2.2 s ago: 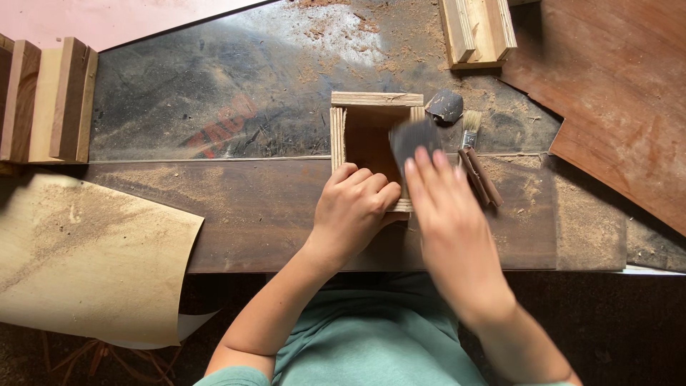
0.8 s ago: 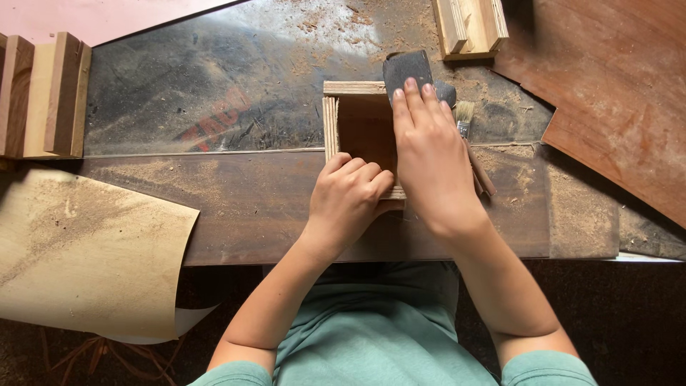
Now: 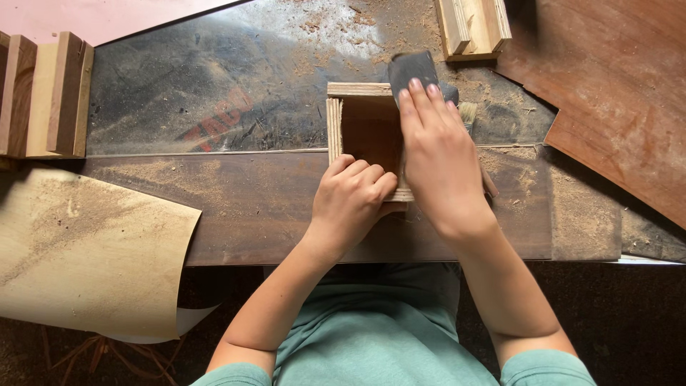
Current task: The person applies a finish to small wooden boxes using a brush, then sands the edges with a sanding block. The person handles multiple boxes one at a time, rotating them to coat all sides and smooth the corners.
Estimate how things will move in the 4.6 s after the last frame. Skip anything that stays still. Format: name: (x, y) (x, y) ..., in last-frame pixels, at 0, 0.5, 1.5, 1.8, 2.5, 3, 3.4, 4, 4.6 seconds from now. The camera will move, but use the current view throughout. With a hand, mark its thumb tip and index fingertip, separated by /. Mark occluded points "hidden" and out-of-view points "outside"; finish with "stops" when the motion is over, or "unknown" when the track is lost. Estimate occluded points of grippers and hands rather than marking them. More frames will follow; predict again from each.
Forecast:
open plywood box: (373, 144) (372, 148) (375, 152) (375, 153) (373, 151) (377, 148) (373, 145) (379, 126) (365, 157)
dark gray sanding block: (420, 103) (419, 146) (420, 112) (429, 204) (423, 182) (426, 100) (474, 154) (453, 181) (448, 155)
left hand: (395, 193)/(383, 191) (401, 195)/(382, 193) (396, 199)/(385, 198) (391, 193)/(384, 198) (392, 201)/(382, 200) (402, 206)/(384, 198) (389, 198)/(378, 166) (336, 159)/(353, 136) (402, 224)/(388, 188)
right hand: (419, 133)/(406, 91) (425, 178)/(409, 132) (422, 137)/(408, 98) (446, 254)/(415, 195) (441, 233)/(413, 179) (441, 115)/(414, 72) (483, 171)/(488, 151) (454, 196)/(448, 168) (443, 157)/(441, 133)

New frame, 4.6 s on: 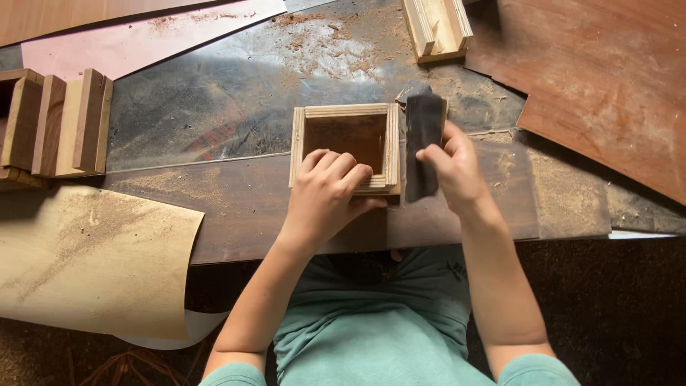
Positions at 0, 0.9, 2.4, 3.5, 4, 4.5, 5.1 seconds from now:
open plywood box: (345, 148) (353, 167) stops
dark gray sanding block: (426, 146) (421, 168) (427, 196) (426, 185) (425, 192) (430, 221) (433, 202)
left hand: (383, 206)/(367, 174) (403, 213)/(379, 192) (393, 174)/(371, 130) (386, 171)/(367, 127) stops
right hand: (420, 148)/(417, 127) (406, 142)/(421, 141) (412, 150)/(437, 158) (409, 144)/(433, 152) (407, 148)/(430, 154) (413, 177)/(432, 181) (417, 159)/(438, 167)

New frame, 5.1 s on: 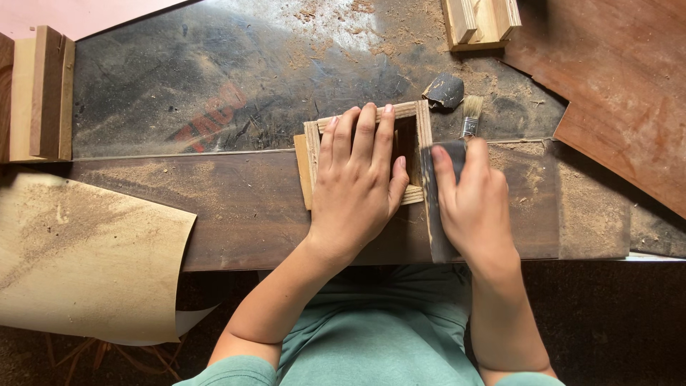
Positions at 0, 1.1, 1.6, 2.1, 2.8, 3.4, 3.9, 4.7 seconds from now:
dark gray sanding block: (449, 202) (438, 158) (439, 180) (440, 185) (433, 163) (434, 167) (435, 171) (423, 184)
right hand: (437, 150)/(458, 160) (421, 108)/(449, 114) (420, 132)/(451, 135) (421, 140)/(452, 141) (406, 119)/(434, 117) (412, 122)/(437, 119) (413, 129)/(441, 126) (452, 124)/(422, 154)

